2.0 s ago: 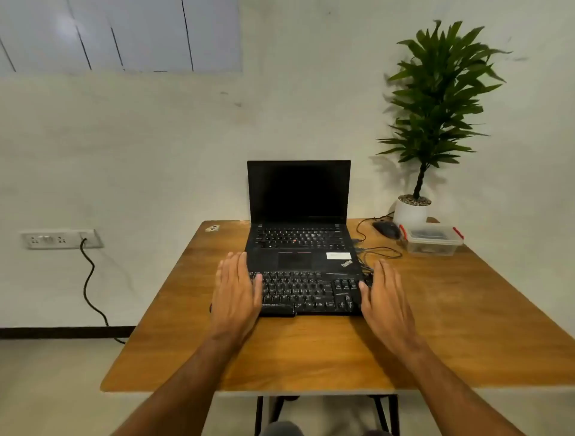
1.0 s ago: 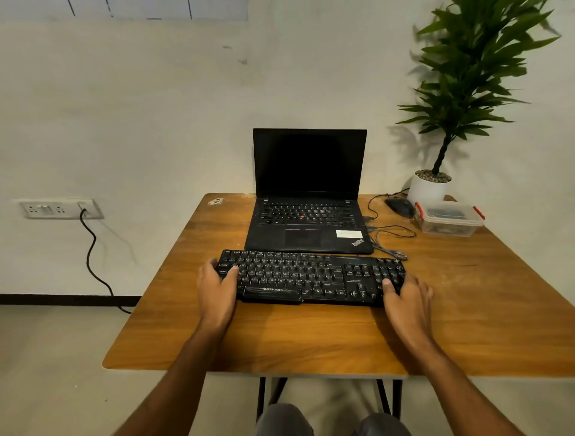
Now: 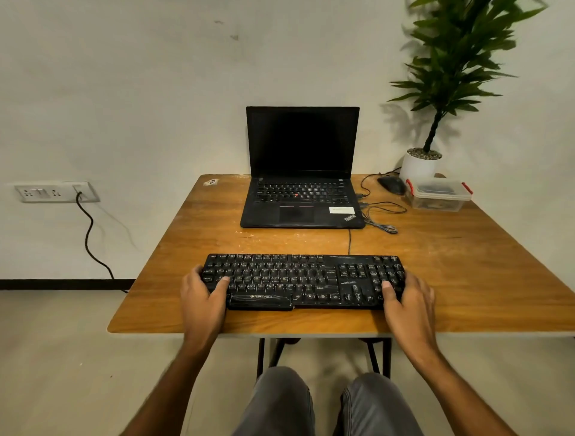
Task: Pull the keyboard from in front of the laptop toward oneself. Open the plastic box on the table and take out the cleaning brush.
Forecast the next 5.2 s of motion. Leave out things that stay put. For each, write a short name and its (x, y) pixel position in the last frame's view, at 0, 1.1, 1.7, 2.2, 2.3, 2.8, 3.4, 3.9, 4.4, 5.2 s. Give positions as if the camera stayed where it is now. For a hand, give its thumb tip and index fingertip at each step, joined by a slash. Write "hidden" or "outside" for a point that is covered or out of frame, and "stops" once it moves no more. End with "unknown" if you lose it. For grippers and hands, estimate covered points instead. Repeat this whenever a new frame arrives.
black external keyboard: (303, 281) (302, 281) (282, 281) stops
clear plastic box with red latches: (438, 199) (438, 199) (438, 199) (439, 195) (438, 196) (445, 198) (456, 255) (458, 271) (467, 272) (463, 271)
clear plastic lid: (439, 188) (439, 188) (439, 188) (441, 185) (440, 186) (447, 189) (457, 243) (459, 260) (467, 261) (461, 261)
black cleaning brush: hidden hidden hidden (440, 188) (439, 188) (446, 191) (457, 245) (458, 262) (464, 264) (464, 264)
left hand: (224, 276)/(199, 263) (232, 260)/(206, 244) (374, 201)/(358, 184) (411, 187)/(407, 195) (410, 189)/(408, 197) (416, 191)/(420, 197) (418, 241)/(423, 252) (418, 256)/(420, 265) (422, 261)/(421, 266) (427, 255)/(419, 260)
right hand: (386, 283)/(406, 271) (387, 275)/(405, 258) (443, 220)/(458, 200) (460, 193)/(469, 188) (461, 191)/(465, 187) (469, 192)/(474, 186) (491, 253)/(496, 238) (500, 264)/(497, 255) (518, 261)/(510, 264) (509, 254)/(504, 273)

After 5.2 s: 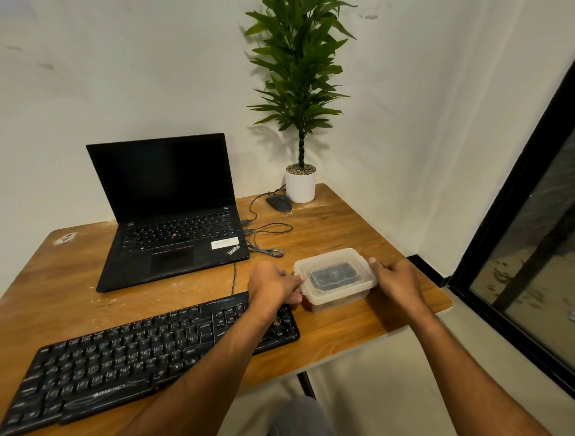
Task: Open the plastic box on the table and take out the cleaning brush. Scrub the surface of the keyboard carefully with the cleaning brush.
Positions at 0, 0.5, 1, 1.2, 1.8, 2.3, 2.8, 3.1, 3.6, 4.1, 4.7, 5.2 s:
clear plastic lid: (335, 274) (342, 244) (382, 242) (386, 264) (390, 276) (397, 273) (397, 273) (397, 273) (397, 273) (397, 273) (397, 273) hidden
black cleaning brush: (334, 276) (334, 276) (334, 276) (334, 276) (334, 276) (337, 277) (332, 253) (310, 257) (263, 271) (194, 277) (117, 288) (54, 310)
left hand: (302, 277)/(297, 284) (304, 241)/(301, 251) (347, 225)/(351, 226) (362, 240)/(361, 243) (355, 239)/(355, 234) (329, 289)/(328, 277) (328, 271)/(325, 239) (302, 273)/(303, 238) (264, 288)/(260, 250) (200, 294)/(186, 259) (63, 396)/(46, 320) outside/(38, 339)
right hand: (370, 258)/(370, 276) (381, 236)/(379, 235) (425, 259)/(422, 253) (429, 287)/(422, 281) (410, 284)/(401, 270) (341, 285)/(334, 265) (333, 271)/(329, 241) (308, 258)/(306, 243) (250, 277)/(260, 262) (202, 275)/(204, 268) (118, 280)/(121, 269) (51, 307)/(52, 302)

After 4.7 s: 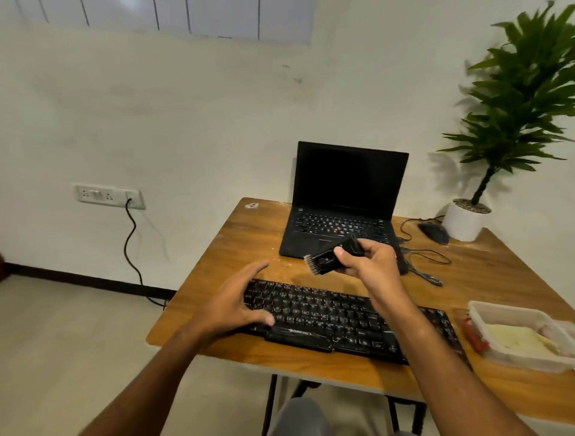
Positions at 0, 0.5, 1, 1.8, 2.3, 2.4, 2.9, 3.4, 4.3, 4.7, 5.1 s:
black cleaning brush: (334, 257) (288, 257) (266, 256) (266, 265) (264, 265) (265, 265) (262, 270) (258, 272) stops
left hand: (282, 320)/(271, 260) (252, 344)/(254, 272) (254, 338)/(252, 270) (254, 338)/(252, 269) (254, 339)/(252, 270) (254, 339)/(253, 271) stops
right hand: (337, 251)/(338, 244) (282, 252)/(284, 249) (257, 253)/(261, 245) (257, 262)/(261, 251) (254, 262)/(258, 251) (254, 262)/(258, 250) (252, 266)/(255, 257) stops

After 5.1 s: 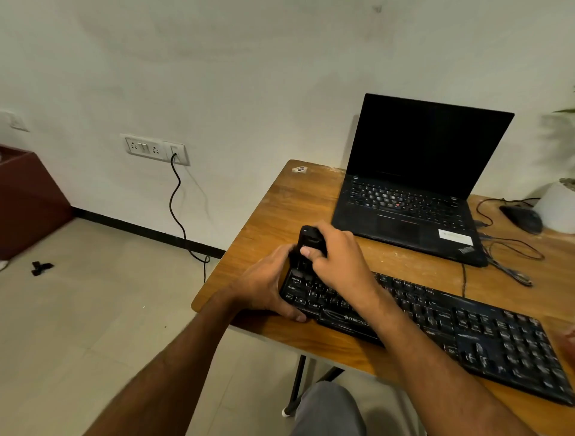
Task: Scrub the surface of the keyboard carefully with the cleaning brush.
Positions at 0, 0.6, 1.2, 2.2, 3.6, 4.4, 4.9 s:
black cleaning brush: (309, 248) (311, 249) (312, 243) (305, 254) (318, 246) (302, 261) (308, 269)
right hand: (303, 245)/(307, 231) (305, 245)/(308, 235) (305, 242)/(308, 231) (298, 252)/(299, 239) (310, 247)/(312, 236) (295, 260)/(297, 248) (301, 264)/(300, 251)

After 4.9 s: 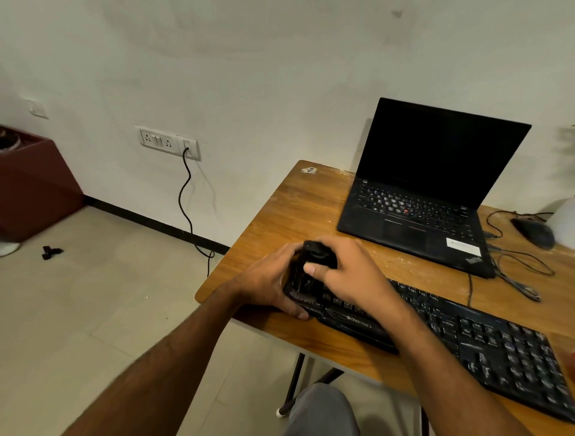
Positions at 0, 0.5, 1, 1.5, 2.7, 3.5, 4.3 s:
black cleaning brush: (313, 267) (313, 269) (329, 260) (348, 250) (350, 240) (356, 248) (354, 247)
left hand: (305, 315)/(311, 248) (305, 316)/(311, 247) (306, 318)/(309, 245) (308, 325)/(316, 245) (313, 321)/(321, 250) stops
right hand: (305, 262)/(305, 249) (306, 265)/(308, 252) (322, 259)/(325, 249) (345, 243)/(349, 236) (344, 236)/(351, 228) (349, 247)/(355, 235) (349, 245)/(356, 233)

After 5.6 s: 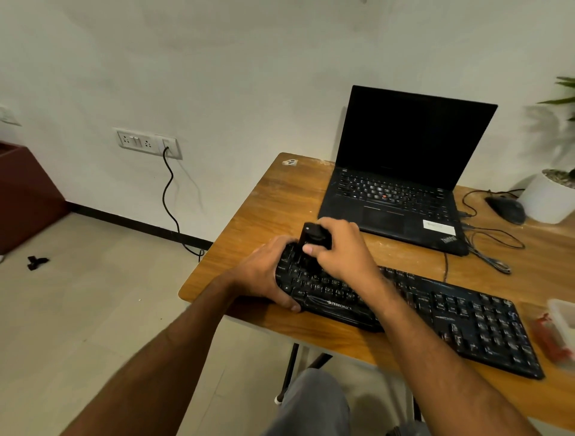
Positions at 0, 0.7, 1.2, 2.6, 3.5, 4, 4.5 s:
black cleaning brush: (313, 245) (308, 259) (315, 249) (309, 273) (313, 271) (318, 265) (337, 253)
right hand: (303, 246)/(308, 235) (297, 260)/(301, 249) (308, 246)/(314, 237) (299, 274)/(301, 261) (306, 270)/(310, 262) (309, 266)/(309, 256) (328, 248)/(336, 244)

